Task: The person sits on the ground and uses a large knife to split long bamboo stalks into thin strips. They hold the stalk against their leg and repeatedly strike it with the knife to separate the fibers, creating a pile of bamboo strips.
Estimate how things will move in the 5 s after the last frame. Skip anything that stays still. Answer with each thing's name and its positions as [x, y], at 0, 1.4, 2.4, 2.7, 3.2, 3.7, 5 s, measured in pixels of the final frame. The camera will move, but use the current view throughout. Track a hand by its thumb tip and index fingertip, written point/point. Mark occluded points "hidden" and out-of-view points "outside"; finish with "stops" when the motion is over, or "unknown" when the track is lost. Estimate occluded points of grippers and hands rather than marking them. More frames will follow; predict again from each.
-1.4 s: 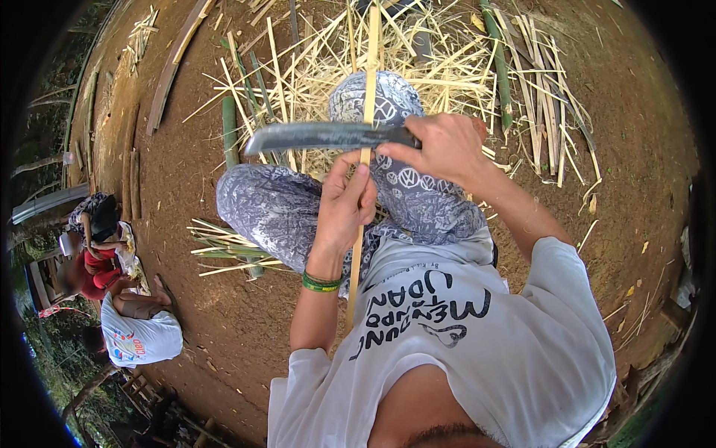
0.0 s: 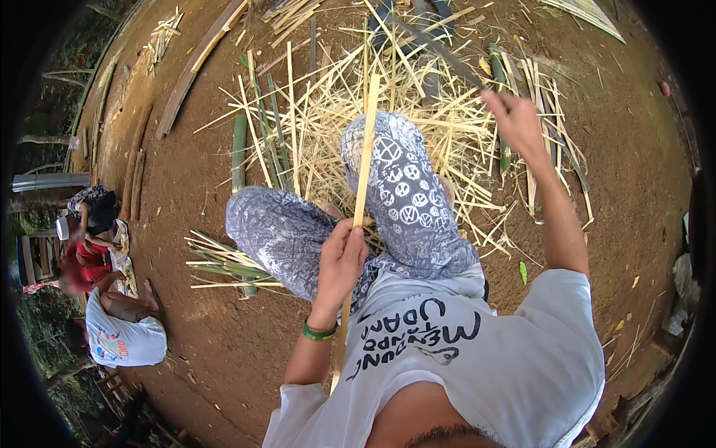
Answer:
large knife with wooden handle: [456, 65] hidden [369, 160] [484, 28] [407, 77] [412, 75] [249, 141]
long thin bamboo strip: [361, 196] [350, 244] [372, 216] [360, 231] [355, 225] [363, 219] [220, 254]
left hand: [360, 229]/[369, 227] [341, 301]/[347, 304] [367, 254]/[375, 262] [348, 294]/[355, 302] [348, 279]/[359, 287] [347, 274]/[357, 271] [217, 232]/[211, 221]
right hand: [480, 95]/[492, 112] [558, 58]/[553, 87] [398, 176]/[426, 165] [499, 56]/[502, 81] [408, 142]/[411, 147] [388, 145]/[382, 142] [252, 168]/[263, 184]

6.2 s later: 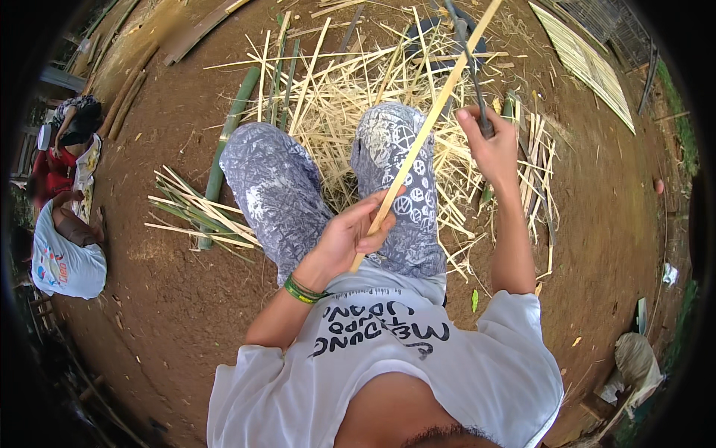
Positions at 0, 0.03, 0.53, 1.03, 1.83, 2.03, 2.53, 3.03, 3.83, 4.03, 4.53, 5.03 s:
large knife with wooden handle: [474, 81] [469, 87] [375, 195] [364, 199] [476, 108] [450, 122] [367, 195] [368, 177] [442, 121] [490, 91] [415, 87] [391, 81]
long thin bamboo strip: [423, 134] [422, 136] [411, 139] [411, 132] [414, 141] [394, 141] [409, 137] [403, 127] [410, 153] [411, 142] [403, 142] [403, 129]
left hand: [374, 199]/[402, 191] [374, 196]/[403, 189] [358, 170]/[403, 174] [347, 174]/[399, 175] [356, 234]/[375, 219] [361, 219]/[375, 200] [355, 184]/[391, 184] [381, 202]/[390, 183] [348, 258]/[357, 234] [341, 262]/[349, 240] [346, 247]/[357, 228] [385, 171]/[386, 173]
right hand: [458, 113]/[461, 119] [458, 122]/[462, 127] [401, 222]/[415, 175] [393, 219]/[414, 165] [486, 138]/[497, 133] [472, 159]/[478, 144] [392, 216]/[413, 165] [393, 199]/[414, 145] [454, 150]/[472, 131] [499, 124]/[509, 114] [414, 129]/[421, 128] [413, 123]/[421, 126]

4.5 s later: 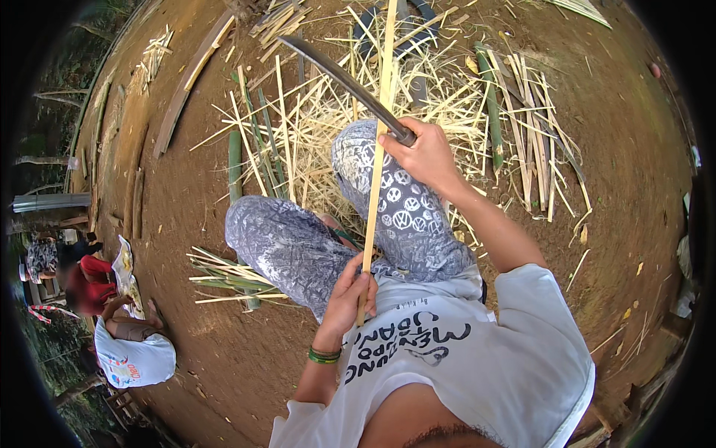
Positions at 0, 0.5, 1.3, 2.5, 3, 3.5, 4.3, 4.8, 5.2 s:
large knife with wooden handle: [364, 99] [337, 107] [536, 44] [365, 114] [386, 87] [365, 139] [357, 189] [364, 185] [357, 191]
long thin bamboo strip: [378, 157] [370, 147] [333, 153] [369, 172] [377, 156] [360, 154] [372, 151] [374, 131] [373, 149]
left hand: [366, 275]/[372, 252] [371, 193]/[375, 193] [331, 211]/[329, 210] [354, 206]/[376, 174] [357, 213]/[385, 202] [364, 191]/[361, 177] [330, 182]/[375, 171] [367, 207]/[376, 187] [368, 239]/[370, 210]
right hand: [381, 141]/[390, 135] [376, 137]/[386, 134] [509, 63]/[502, 75] [378, 161]/[378, 150] [385, 140]/[383, 140] [402, 164]/[407, 154] [387, 200]/[388, 142] [385, 200]/[395, 140] [385, 206]/[396, 146]

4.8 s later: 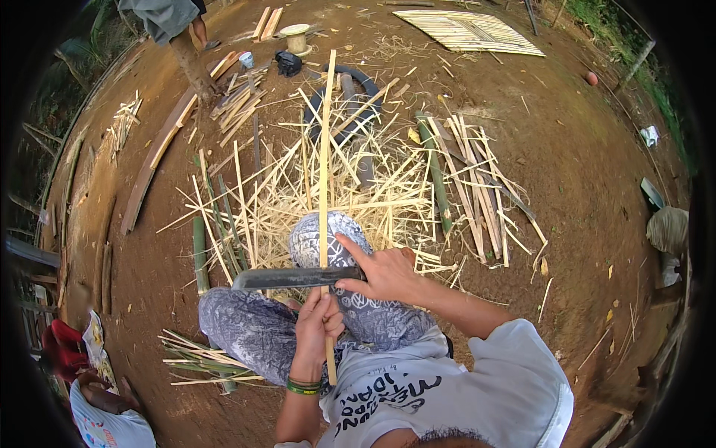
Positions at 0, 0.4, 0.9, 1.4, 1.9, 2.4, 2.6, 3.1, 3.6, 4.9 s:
large knife with wooden handle: [319, 276] [314, 281] [324, 249] [319, 255] [327, 236] [319, 261] [318, 265] [331, 240] [340, 253] [386, 150]
long thin bamboo strip: [323, 224] [324, 242] [330, 245] [337, 237] [340, 256] [331, 241] [330, 248] [334, 277] [333, 299] [335, 286]
left hand: [324, 294]/[330, 275] [329, 323]/[327, 297] [324, 315]/[329, 294] [332, 307]/[334, 286] [331, 321]/[333, 301] [327, 316]/[328, 295] [325, 333]/[326, 311] [322, 390]/[325, 369] [321, 420]/[322, 402] [333, 344]/[301, 304]
right hand: [340, 287]/[342, 231] [340, 292]/[344, 236] [354, 265]/[360, 222] [346, 269]/[354, 221] [353, 257]/[365, 219] [344, 273]/[355, 221] [344, 276]/[353, 224] [356, 258]/[373, 219] [365, 262]/[381, 219] [363, 182]/[357, 184]

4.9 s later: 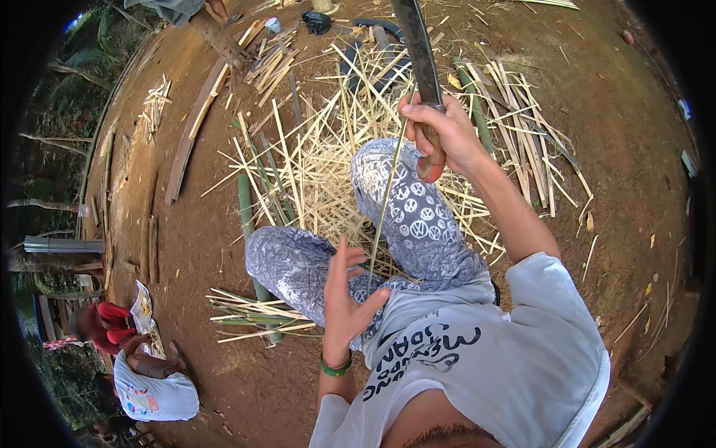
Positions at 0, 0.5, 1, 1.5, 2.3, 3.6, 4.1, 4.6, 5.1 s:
large knife with wooden handle: [425, 76] [370, 163] [371, 170] [370, 177] [380, 151] [371, 160] [363, 178] stops
long thin bamboo strip: [383, 213] [384, 191] [386, 202] [383, 211] [376, 210] [381, 242] [380, 226] [384, 231] [382, 221]
left hand: [380, 277]/[348, 235] [382, 203]/[394, 192] [386, 217]/[393, 200] [381, 241]/[388, 225] [380, 246]/[384, 228] [380, 309]/[384, 291] [382, 264]/[385, 244] [385, 271]/[389, 251] [383, 262]/[386, 242]
right hand: [406, 107]/[400, 111] [401, 186]/[410, 155] [394, 187]/[405, 144] [395, 191]/[410, 147] [411, 168]/[419, 143] [397, 173]/[412, 146] [391, 189]/[403, 148] stops

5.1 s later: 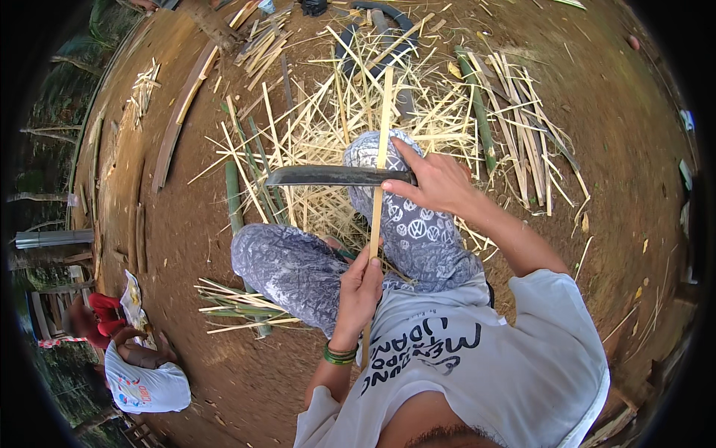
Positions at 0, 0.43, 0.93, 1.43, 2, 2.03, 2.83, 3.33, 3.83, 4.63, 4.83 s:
large knife with wooden handle: [358, 177] [360, 171] [366, 186] [364, 188] [365, 195] [365, 193] [384, 181] [517, 35] [204, 67] [231, 31] [248, 16]
long thin bamboo strip: [376, 218] [376, 230] [382, 223] [378, 234] [376, 253] [376, 255] [378, 285] [348, 283] [252, 276] [173, 297] [151, 263]
left hand: [376, 262]/[380, 241] [376, 283]/[380, 262] [382, 272]/[383, 250] [375, 287]/[379, 266] [373, 317]/[377, 296] [373, 319]/[377, 298] [370, 349]/[373, 332] [347, 349]/[346, 331] [272, 324]/[267, 321] [191, 320]/[188, 321] [165, 312]/[162, 313]
right hand: [385, 191]/[402, 141] [390, 176]/[405, 138] [391, 194]/[412, 142] [390, 199]/[414, 142] [394, 205]/[412, 142] [395, 204]/[413, 143] [412, 191]/[425, 137] [513, 54]/[499, 68] [227, 133]/[242, 125] [194, 89]/[191, 95] [209, 59]/[183, 63]

